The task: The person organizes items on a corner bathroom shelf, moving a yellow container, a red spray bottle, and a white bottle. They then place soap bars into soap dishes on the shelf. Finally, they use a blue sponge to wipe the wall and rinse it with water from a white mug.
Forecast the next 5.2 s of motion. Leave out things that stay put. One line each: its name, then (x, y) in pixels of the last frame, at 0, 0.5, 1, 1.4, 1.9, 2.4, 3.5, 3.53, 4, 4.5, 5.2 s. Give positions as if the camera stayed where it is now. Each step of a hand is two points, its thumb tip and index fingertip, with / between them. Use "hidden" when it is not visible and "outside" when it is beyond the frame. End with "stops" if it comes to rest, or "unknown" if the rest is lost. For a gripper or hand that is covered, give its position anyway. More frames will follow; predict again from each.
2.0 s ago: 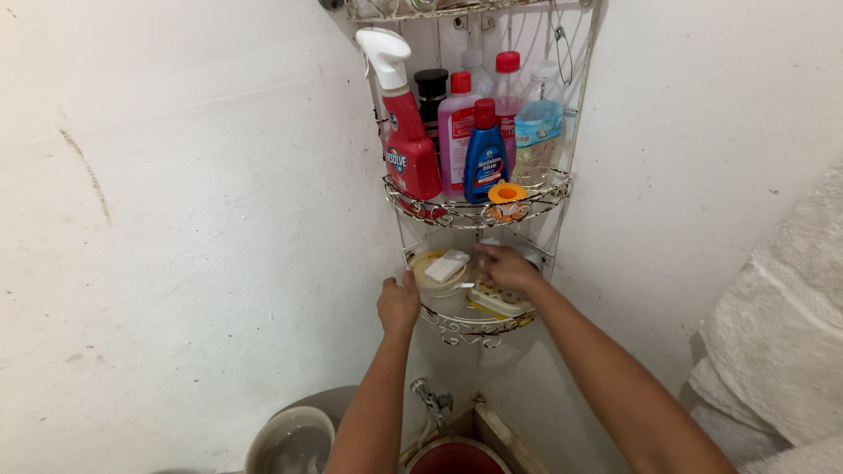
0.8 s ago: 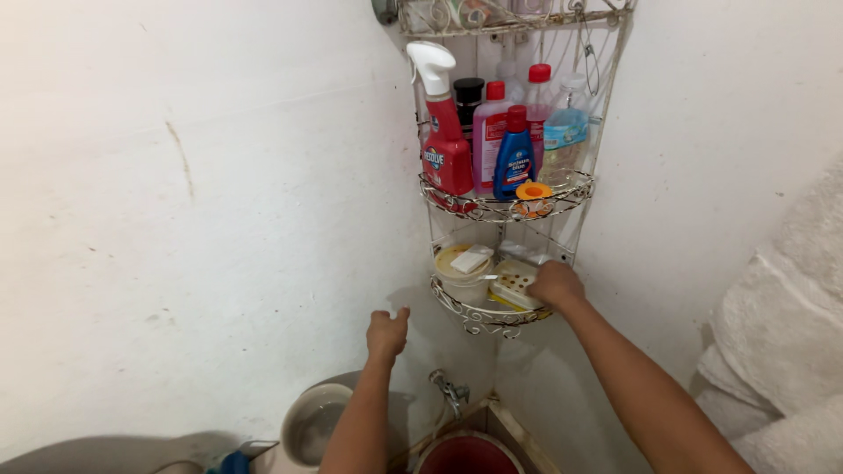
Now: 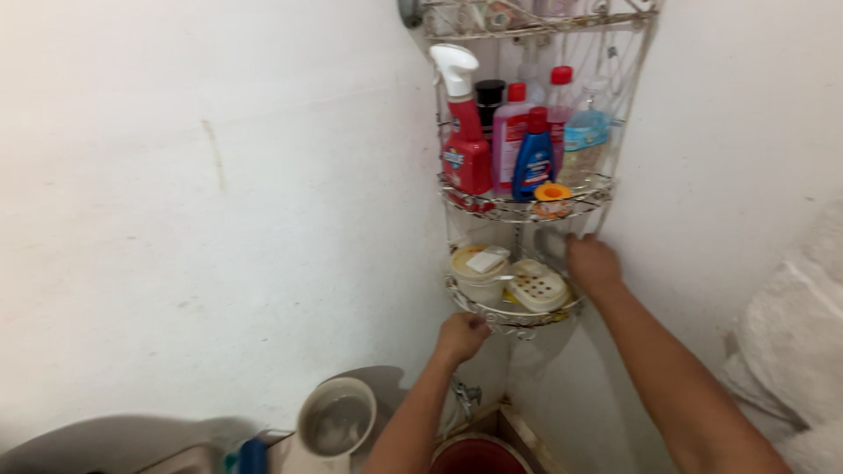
cream soap dish with clear hinged lid: (537, 284) (534, 281) (535, 272) (540, 261) (536, 256) (533, 248) (535, 255) (538, 259) (552, 306) (542, 334) (500, 359)
pink soap bar: hidden hidden hidden hidden (537, 300) (541, 295) (522, 293) (519, 294) (522, 346) (519, 375) (482, 382)
yellow plastic packet: (589, 269) (589, 269) (589, 269) (589, 269) (589, 269) (589, 269) (589, 269) (589, 269) (589, 269) (589, 269) (571, 300)
left hand: (488, 329)/(481, 320) (537, 303)/(538, 290) (522, 297)/(513, 291) (548, 305)/(540, 307) (521, 300)/(518, 299) (535, 299)/(526, 290) (534, 298)/(529, 300) (533, 300)/(529, 302) (519, 342)/(528, 334) (521, 340)/(526, 355) (483, 356)/(486, 369)
right hand: (574, 250)/(572, 243) (565, 255)/(553, 240) (574, 240)/(571, 222) (578, 232)/(576, 221) (579, 230)/(577, 219) (577, 231)/(575, 217) (582, 233)/(585, 214) (584, 234)/(586, 215) (603, 263)/(591, 256) (606, 295)/(588, 284) (561, 305)/(566, 304)

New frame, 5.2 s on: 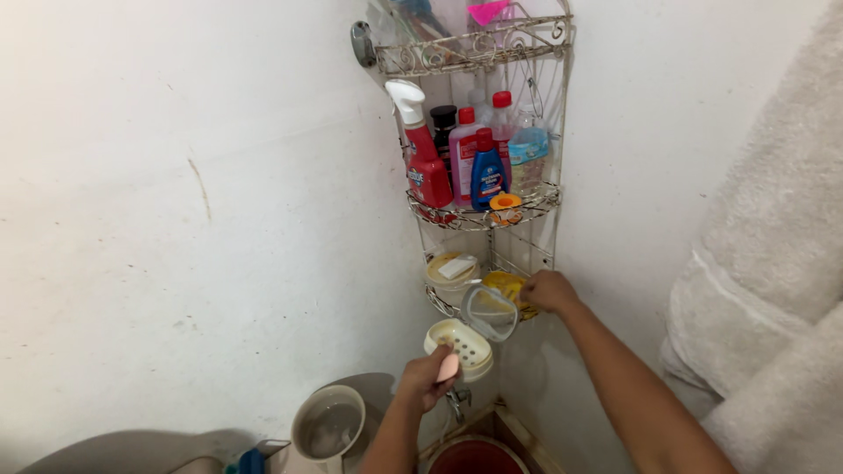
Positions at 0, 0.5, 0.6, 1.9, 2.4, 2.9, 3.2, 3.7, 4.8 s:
cream soap dish with clear hinged lid: (464, 346) (463, 345) (465, 345) (462, 348) (490, 324) (503, 286) (505, 283) (505, 284) (498, 277)
pink soap bar: (448, 367) (447, 368) (449, 369) (445, 372) (476, 347) (495, 334) (486, 343) (482, 345) (495, 305)
left hand: (448, 344)/(453, 356) (448, 343)/(452, 356) (451, 342)/(455, 355) (447, 346)/(450, 360) (476, 323)/(482, 336) (488, 310)/(495, 326) (483, 322)/(490, 336) (479, 324)/(485, 339) (472, 282)/(490, 293)
right hand: (519, 296)/(524, 296) (518, 301)/(524, 297) (519, 302)/(525, 298) (506, 302)/(510, 302) (527, 270)/(535, 281) (542, 256)/(539, 238) (539, 255)/(536, 236) (531, 258)/(530, 243) (493, 295)/(490, 297)

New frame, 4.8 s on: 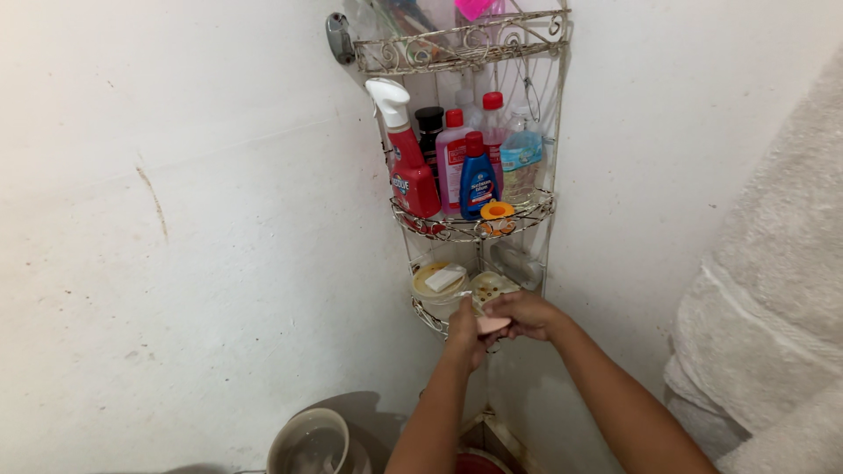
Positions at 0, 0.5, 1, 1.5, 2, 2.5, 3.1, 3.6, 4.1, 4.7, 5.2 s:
pink soap bar: (493, 323) (501, 298) (494, 295) (488, 288) stops
cream mesh bath pouf: hidden hidden hidden hidden outside outside outside outside outside outside (239, 454)
left hand: (466, 297)/(486, 307) (450, 324)/(463, 337) (425, 333)/(440, 346) (408, 343)/(425, 355) (315, 382)/(335, 391) (229, 444)/(254, 445) (217, 470)/(238, 472) outside outside (223, 445)/(222, 446) (275, 418)/(256, 409)
right hand: (490, 310)/(486, 312) (508, 293)/(511, 289) (505, 294)/(503, 290) (485, 325)/(484, 319) (352, 402)/(353, 395) (270, 459)/(271, 451) outside outside outside (228, 444)/(226, 457) (305, 402)/(325, 385)

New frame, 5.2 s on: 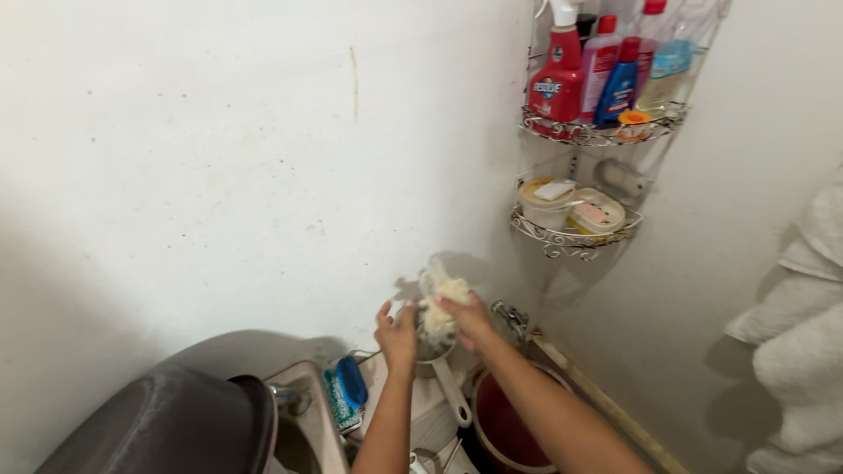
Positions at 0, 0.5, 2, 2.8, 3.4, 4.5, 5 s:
cream mesh bath pouf: (443, 305) (444, 313) (580, 222) (589, 174) (557, 187) (561, 187) (566, 184)
left hand: (414, 307)/(388, 303) (442, 308)/(423, 293) (560, 221)/(537, 221) (525, 223)/(517, 227) (536, 220)/(529, 222) (534, 221)/(529, 222) (535, 210)/(527, 212)
right hand: (439, 296)/(447, 287) (461, 298)/(470, 290) (579, 236)/(565, 224) (599, 167)/(589, 171) (574, 174)/(573, 171) (576, 192)/(579, 194) (563, 195)/(567, 200)

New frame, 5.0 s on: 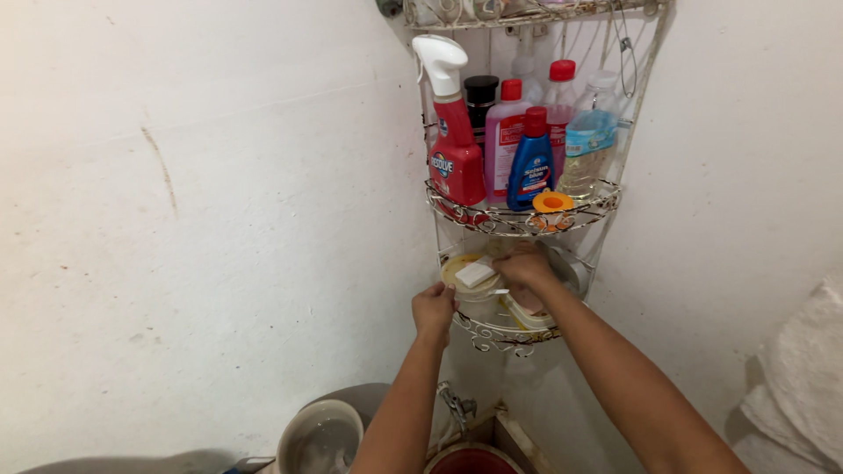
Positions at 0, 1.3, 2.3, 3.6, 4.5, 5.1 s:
left hand: (453, 285)/(449, 284) (454, 282)/(445, 279) (455, 282)/(446, 282) (443, 287)/(421, 286) (349, 337)/(328, 334) (267, 408)/(246, 405)
right hand: (492, 264)/(500, 268) (493, 266)/(496, 266) (494, 267)/(496, 264) (487, 265)/(491, 254) (361, 346)/(363, 327) (278, 415)/(280, 393)

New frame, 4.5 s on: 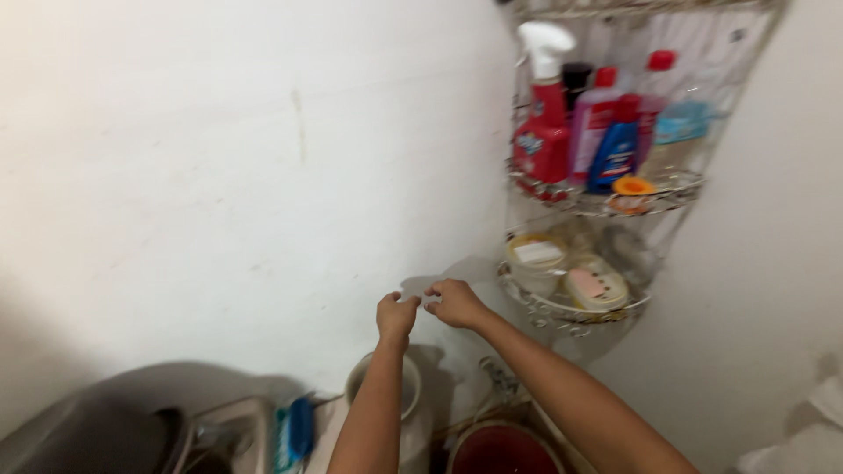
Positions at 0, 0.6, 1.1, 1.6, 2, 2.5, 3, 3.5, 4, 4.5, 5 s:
left hand: (417, 298)/(397, 295) (341, 348)/(322, 344) (311, 391)/(297, 391) (279, 422)/(275, 420) (267, 441)/(263, 443) (246, 451)/(240, 456) (243, 448)/(234, 455) (242, 448)/(230, 459) (242, 448)/(226, 462) (243, 437)/(223, 452) (282, 430)/(261, 435)
right hand: (427, 307)/(429, 292) (350, 355)/(352, 338) (317, 400)/(320, 385) (300, 417)/(302, 403) (265, 442)/(259, 439) (263, 442)/(253, 438) (261, 446)/(248, 441) (265, 443)/(253, 440) (258, 451)/(247, 445) (278, 441)/(269, 440) (305, 410)/(305, 409)

